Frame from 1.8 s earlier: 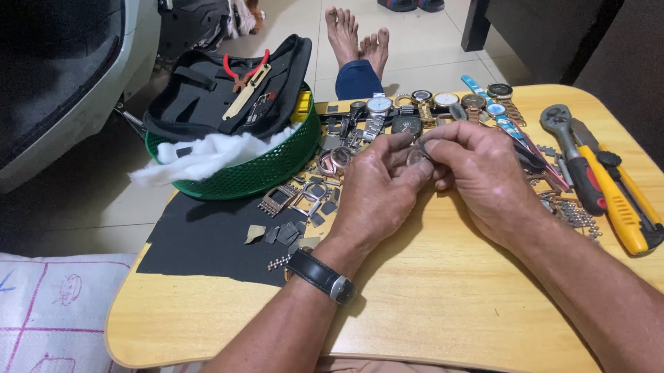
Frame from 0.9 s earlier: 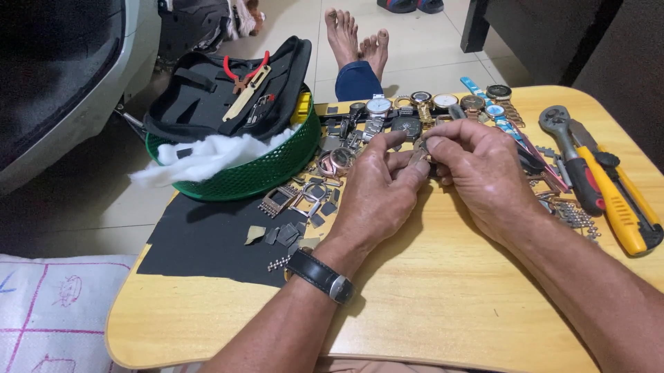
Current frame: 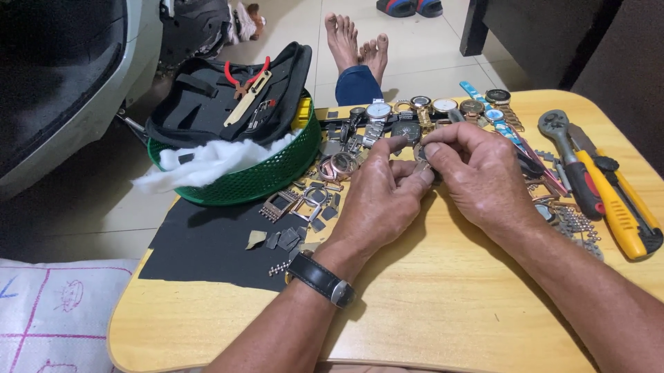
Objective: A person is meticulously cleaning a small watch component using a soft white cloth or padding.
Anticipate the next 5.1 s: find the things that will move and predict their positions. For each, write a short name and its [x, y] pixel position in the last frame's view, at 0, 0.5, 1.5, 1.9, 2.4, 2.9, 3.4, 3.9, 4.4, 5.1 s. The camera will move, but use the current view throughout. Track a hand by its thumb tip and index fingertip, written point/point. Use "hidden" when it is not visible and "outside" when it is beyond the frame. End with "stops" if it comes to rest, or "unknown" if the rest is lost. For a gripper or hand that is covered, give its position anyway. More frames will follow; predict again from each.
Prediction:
right hand: [431, 151]/[426, 142] [432, 149]/[426, 142] [437, 145]/[431, 136] [440, 146]/[433, 134] [434, 147]/[427, 139] [430, 149]/[427, 139] [435, 143]/[431, 128] [426, 148]/[425, 139] [432, 151]/[426, 145] [430, 159]/[418, 144]

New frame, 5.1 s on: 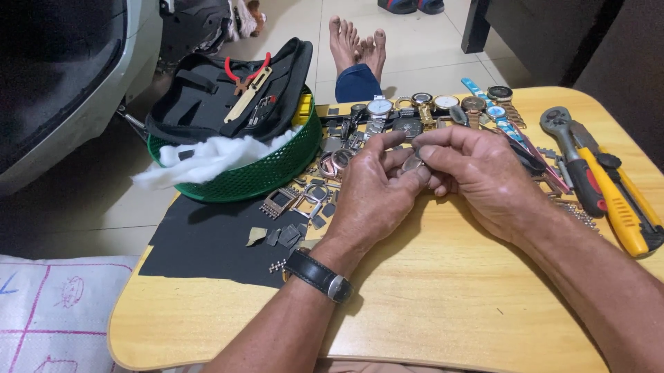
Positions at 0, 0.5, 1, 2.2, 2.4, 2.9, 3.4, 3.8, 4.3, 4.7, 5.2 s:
right hand: [430, 156]/[418, 141] [429, 159]/[418, 146] [429, 160]/[416, 146] [426, 159]/[419, 150] [436, 145]/[431, 136] [424, 159]/[418, 149] [425, 167]/[418, 160] [424, 164]/[417, 155] [427, 156]/[421, 148] [424, 163]/[417, 158] [425, 161]/[418, 151]

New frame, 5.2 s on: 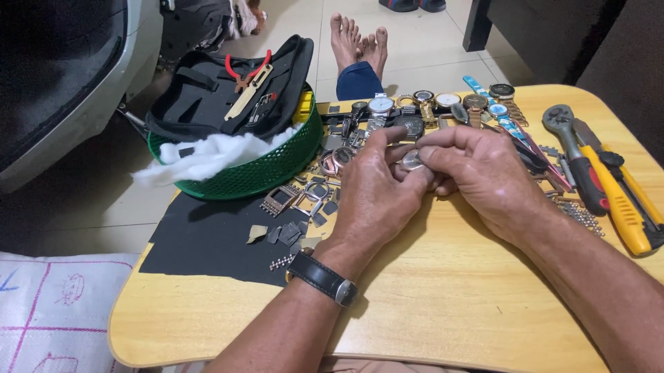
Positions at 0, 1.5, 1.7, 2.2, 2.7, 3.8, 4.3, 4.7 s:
small round metal watch case: [412, 160] [420, 153] [428, 155] [428, 154] [434, 153] [422, 153] stops
left hand: [422, 174]/[401, 130] [426, 170]/[416, 142] [437, 175]/[426, 146] [434, 172]/[422, 144] [442, 175]/[435, 138] [409, 161]/[414, 139] [427, 167]/[412, 136] [429, 168]/[420, 139]
right hand: [427, 158]/[420, 148] [439, 152]/[422, 134] [444, 145]/[431, 135] [443, 143]/[430, 132] [449, 136]/[432, 130] [440, 145]/[425, 145] stops

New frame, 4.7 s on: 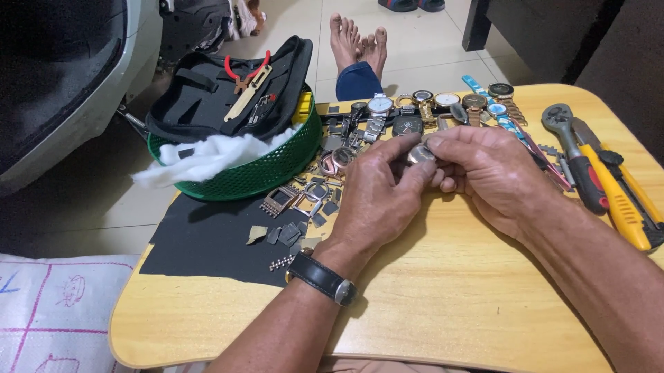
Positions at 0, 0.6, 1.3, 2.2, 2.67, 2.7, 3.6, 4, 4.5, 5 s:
left hand: [428, 167]/[419, 138] [435, 170]/[427, 140] [434, 170]/[423, 135] [430, 169]/[419, 147] [434, 169]/[420, 153] [434, 170]/[421, 153] [438, 178]/[426, 153] [423, 170]/[407, 145] [423, 174]/[417, 137] [421, 181]/[420, 152]

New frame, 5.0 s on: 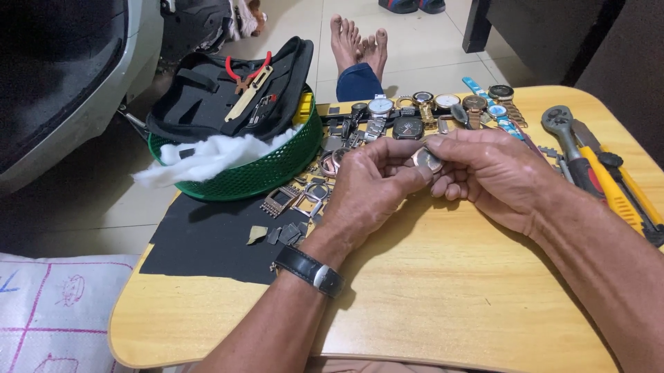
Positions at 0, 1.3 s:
left hand: [422, 180]/[421, 152] [417, 172]/[397, 127]

